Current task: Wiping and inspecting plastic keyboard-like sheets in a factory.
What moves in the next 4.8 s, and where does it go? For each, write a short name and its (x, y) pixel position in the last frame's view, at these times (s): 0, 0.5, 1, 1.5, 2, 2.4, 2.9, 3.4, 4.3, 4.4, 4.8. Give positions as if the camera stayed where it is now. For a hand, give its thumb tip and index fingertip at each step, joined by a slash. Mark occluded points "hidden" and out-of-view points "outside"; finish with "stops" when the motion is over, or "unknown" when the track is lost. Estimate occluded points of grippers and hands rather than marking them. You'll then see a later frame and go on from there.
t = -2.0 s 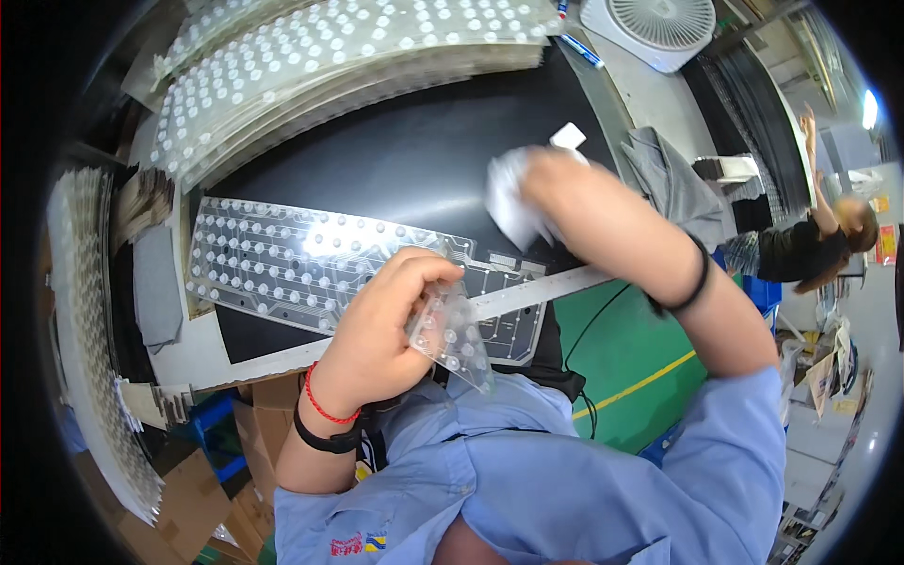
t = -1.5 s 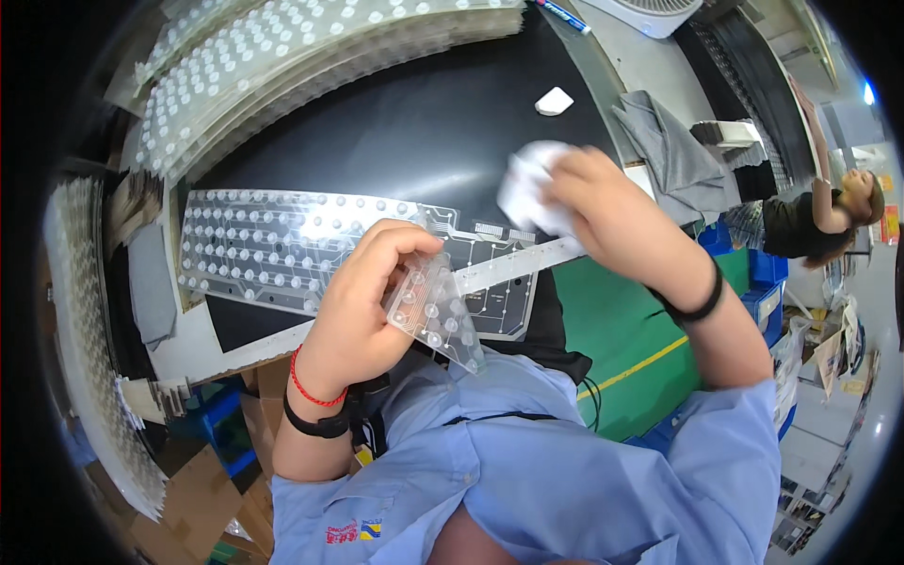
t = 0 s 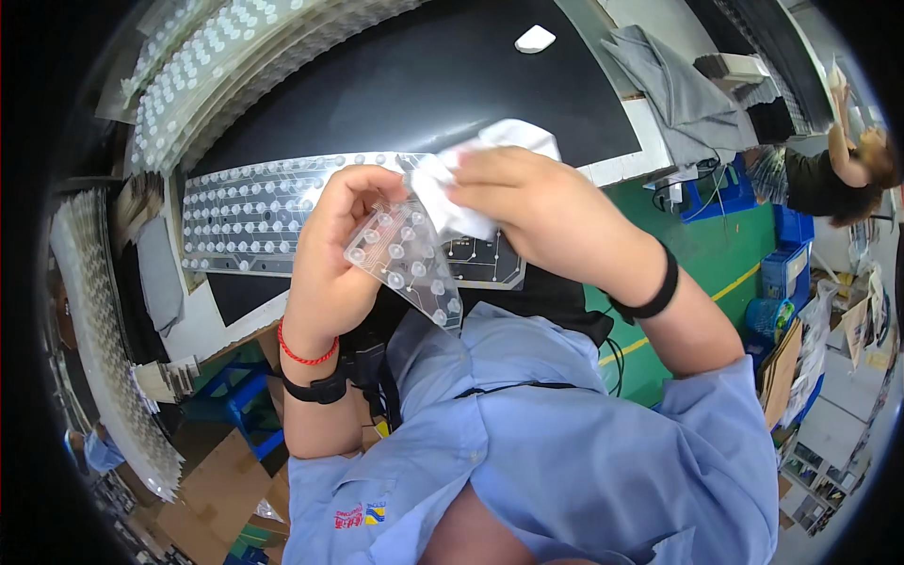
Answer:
white wiping cloth: (473, 172) (503, 110) (463, 178) (494, 169) (349, 85) (639, 225) (644, 239) (619, 179) (584, 118) (583, 126) (573, 123)
clear keyboard membrane sheet: (304, 215) (302, 215) (298, 217) (297, 219) (297, 214) (304, 221) (295, 219) (291, 206) (343, 213) stops
left hand: (394, 235)/(399, 186) (392, 231)/(391, 184) (384, 232)/(377, 186) (391, 239)/(386, 190) (387, 231)/(381, 186) (397, 242)/(396, 198) (385, 235)/(370, 186) (375, 237)/(353, 181) (443, 314)/(419, 256) (444, 311)/(418, 254) (465, 308)/(454, 240)
right hand: (505, 203)/(465, 197) (543, 142)/(523, 104) (487, 203)/(453, 193) (556, 199)/(512, 198) (405, 76)/(386, 77) (682, 207)/(651, 206) (672, 210)/(654, 206) (634, 183)/(624, 183) (597, 139)/(588, 110) (601, 138)/(585, 115) (597, 135)/(576, 114)

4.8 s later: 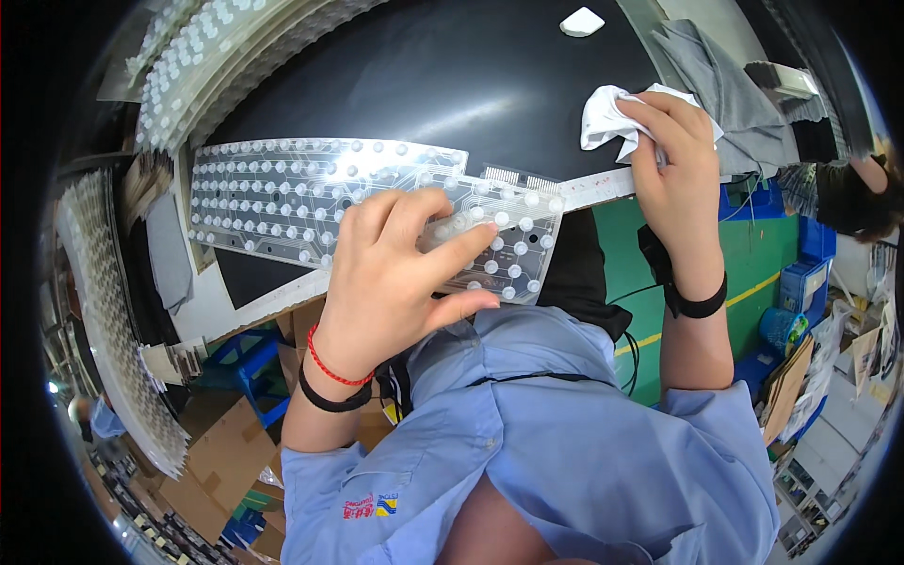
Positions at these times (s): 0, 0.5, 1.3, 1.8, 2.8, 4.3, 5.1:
white wiping cloth: (621, 117) (621, 118) (589, 106) (588, 105) (476, 71) (673, 51) (673, 51)
clear keyboard membrane sheet: (356, 195) (368, 207) (357, 197) (362, 204) (308, 174) (360, 199) (441, 82)
left hand: (488, 306)/(483, 233) (464, 332)/(467, 290) (449, 271)/(405, 203) (431, 302)/(386, 291) (297, 205)/(312, 193) (396, 307)/(338, 288) (294, 298)/(251, 297)
right hand: (646, 133)/(625, 108) (648, 132)/(629, 106) (616, 118)/(594, 91) (615, 120)/(594, 92) (562, 82)/(494, 19) (629, 145)/(605, 119) (733, 33)/(722, 20)

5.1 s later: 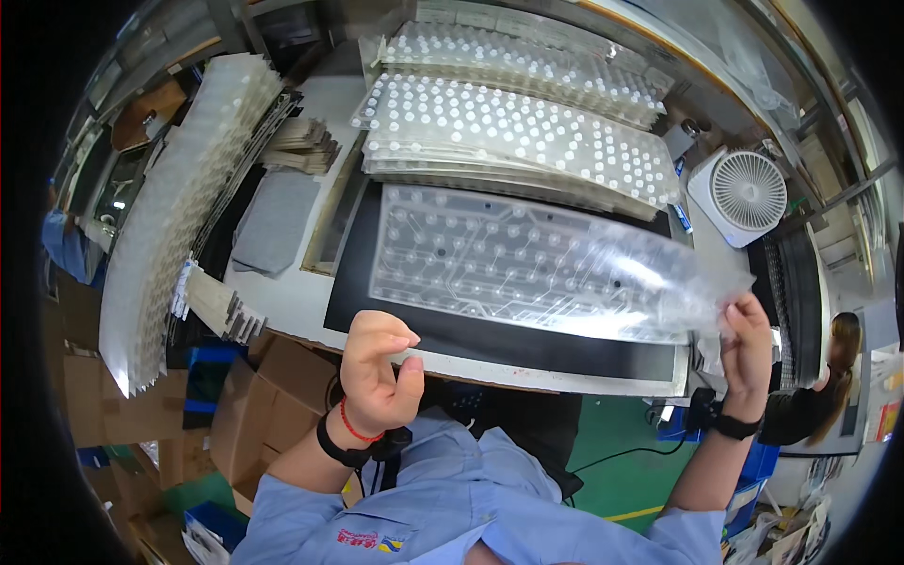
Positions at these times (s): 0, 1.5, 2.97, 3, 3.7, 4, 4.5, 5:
clear keyboard membrane sheet: (544, 268) (517, 66) hidden hidden hidden hidden hidden hidden
left hand: (410, 358)/(401, 340) (419, 333)/(419, 310) (457, 74)/(446, 57) (451, 74)/(442, 58) (485, 101)/(528, 46) (480, 100)/(531, 46) (483, 84)/(528, 35) (486, 92)/(532, 40)
right hand: (731, 309)/(729, 300) (627, 102)/(653, 82) (576, 111)/(574, 77) (579, 108)/(576, 71) (563, 113)/(543, 59) (559, 115)/(543, 59) (559, 103)/(544, 47) (562, 102)/(551, 48)

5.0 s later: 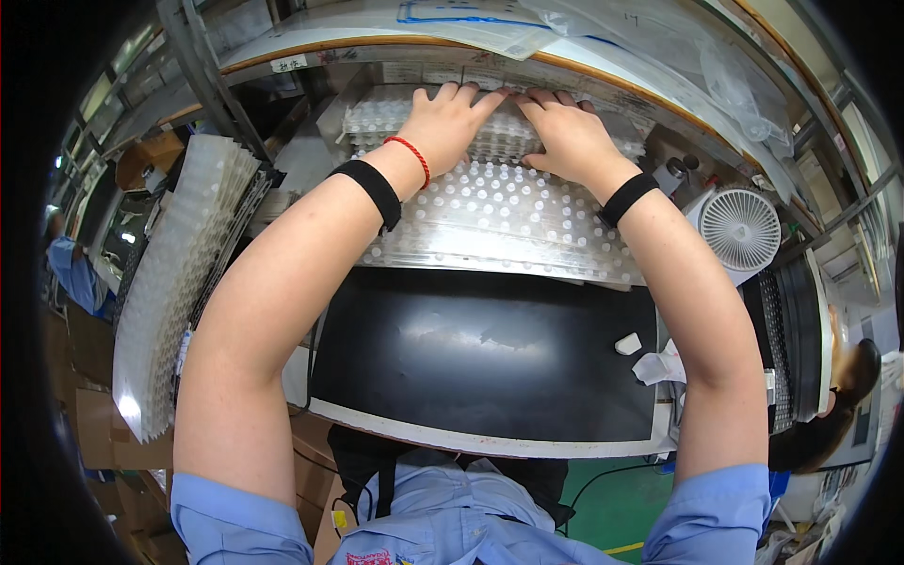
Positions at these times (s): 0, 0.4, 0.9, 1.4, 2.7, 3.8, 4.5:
right hand: (535, 158)/(521, 100) (533, 160)/(518, 104) (534, 158)/(521, 104) (530, 165)/(517, 108) (532, 162)/(523, 108) (531, 170)/(518, 113) (531, 171)/(507, 114)

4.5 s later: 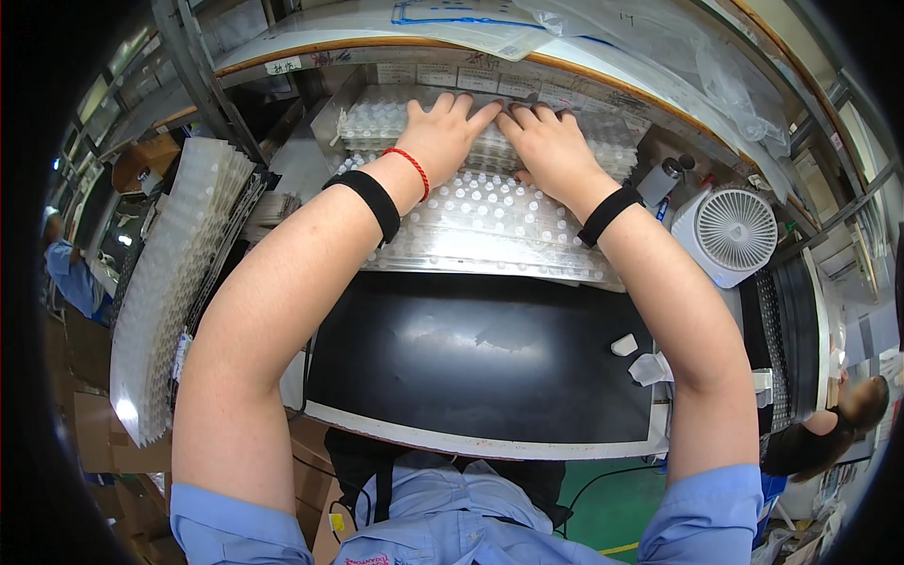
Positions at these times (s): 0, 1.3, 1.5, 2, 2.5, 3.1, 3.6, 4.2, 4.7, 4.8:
stack of keyboard membrane sheets: (490, 140) (490, 140) (490, 140) (490, 140) (490, 140) (493, 129) (495, 123) (498, 120) stops
left hand: (454, 154)/(494, 101) (455, 158)/(496, 95) (455, 154)/(496, 95) (454, 148)/(497, 96) (459, 156)/(498, 91) (460, 132)/(498, 88) (454, 130)/(491, 79) (458, 147)/(494, 83) (457, 117)/(495, 79) (460, 127)/(488, 77)
right hand: (526, 172)/(502, 115) (528, 159)/(499, 111) (527, 149)/(500, 111) (523, 166)/(500, 110) (526, 155)/(507, 101) (524, 145)/(515, 95) (530, 154)/(519, 92) (533, 138)/(527, 83) (546, 158)/(539, 82) (542, 158)/(532, 84)

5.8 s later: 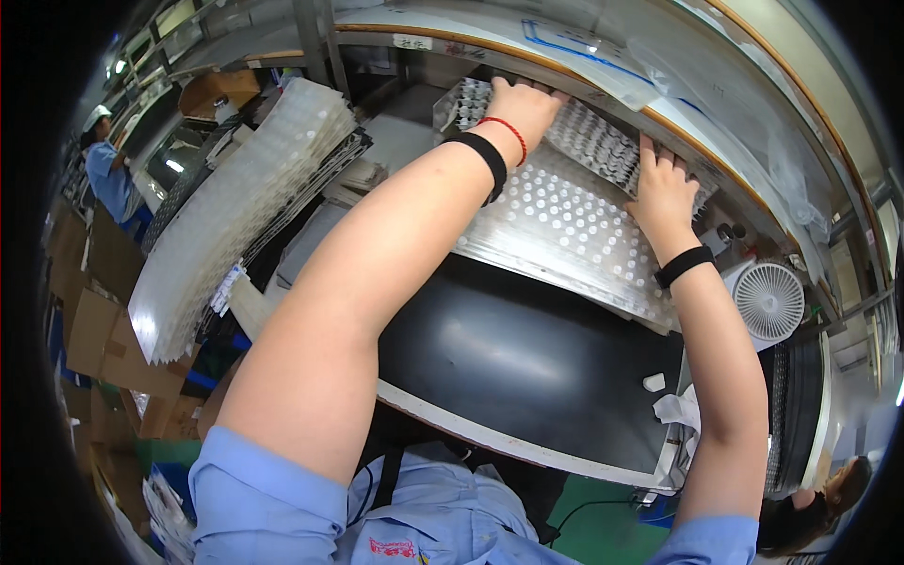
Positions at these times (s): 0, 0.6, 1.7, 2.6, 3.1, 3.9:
stack of keyboard membrane sheets: (586, 138) (599, 132) (663, 208) (534, 381) (528, 377) (507, 376)
left hand: (531, 119)/(561, 91) (532, 112)/(557, 99) (542, 114)/(604, 74) (444, 357)/(488, 290) (390, 361)/(432, 273) (390, 376)/(369, 261)
right hand: (640, 192)/(645, 136) (660, 176)/(659, 155) (764, 269)/(774, 230) (615, 433)/(632, 338) (644, 455)/(681, 379) (623, 474)/(702, 410)

